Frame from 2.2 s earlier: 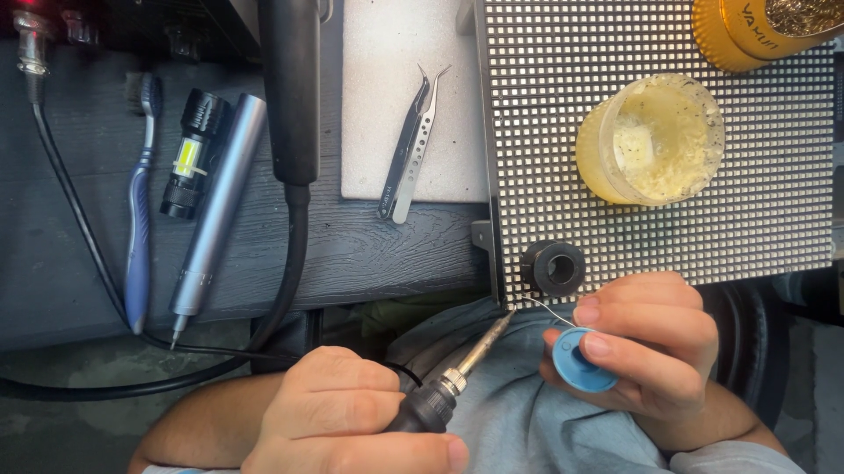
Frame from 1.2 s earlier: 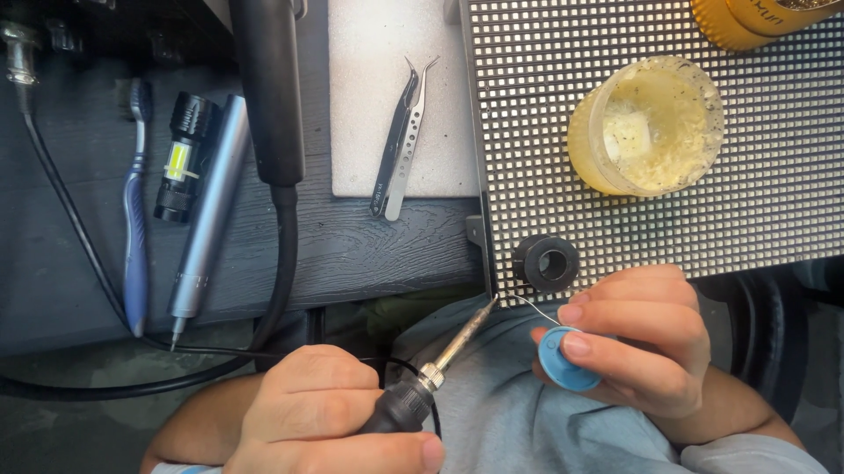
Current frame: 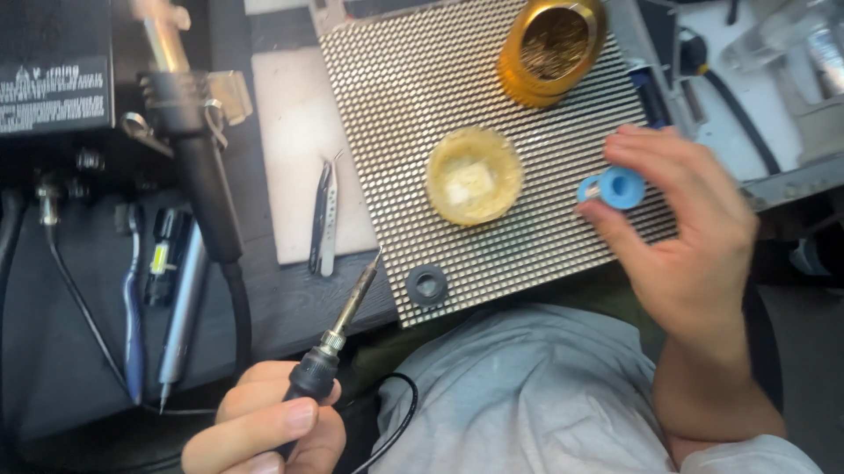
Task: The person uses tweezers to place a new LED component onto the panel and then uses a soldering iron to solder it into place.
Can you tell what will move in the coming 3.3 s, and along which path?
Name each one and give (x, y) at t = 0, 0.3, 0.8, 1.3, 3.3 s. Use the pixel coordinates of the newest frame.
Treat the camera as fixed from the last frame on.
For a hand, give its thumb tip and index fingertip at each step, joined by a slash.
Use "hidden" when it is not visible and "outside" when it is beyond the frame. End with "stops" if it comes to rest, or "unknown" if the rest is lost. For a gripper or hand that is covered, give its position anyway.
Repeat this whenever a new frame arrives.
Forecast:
soldering iron with black handle: (315, 371) (390, 292) (546, 150) (543, 168) (615, 375)
blue solder wire spool: (612, 190) (579, 187) stops
gold tip cleaner with brass wool: (551, 53) (551, 53) (573, 69) (586, 65) (526, 68)
black tweezers: (319, 215) (319, 215) (319, 215) (319, 215) (281, 200)
left hand: (304, 421)/(277, 464) (340, 408)/(305, 412) (527, 186)/(559, 178) (513, 216)/(529, 198) (273, 246)/(271, 198)
right hand: (575, 205)/(609, 156) (564, 132)/outside (544, 140)/(562, 9) (559, 129)/outside (595, 376)/(631, 404)

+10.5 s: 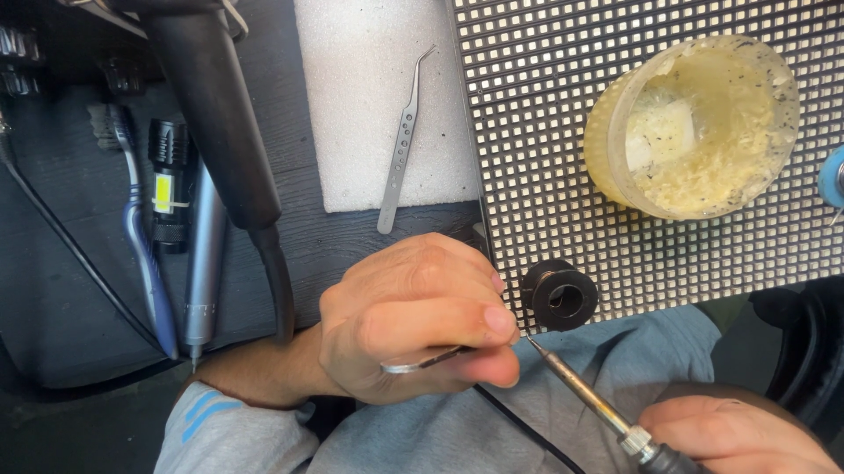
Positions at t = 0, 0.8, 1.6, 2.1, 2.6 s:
soldering iron with black handle: (663, 462) (658, 454) (653, 449) stops
right hand: (698, 450)/(649, 434) (670, 437)/(637, 436) (681, 440)/(640, 422) stops

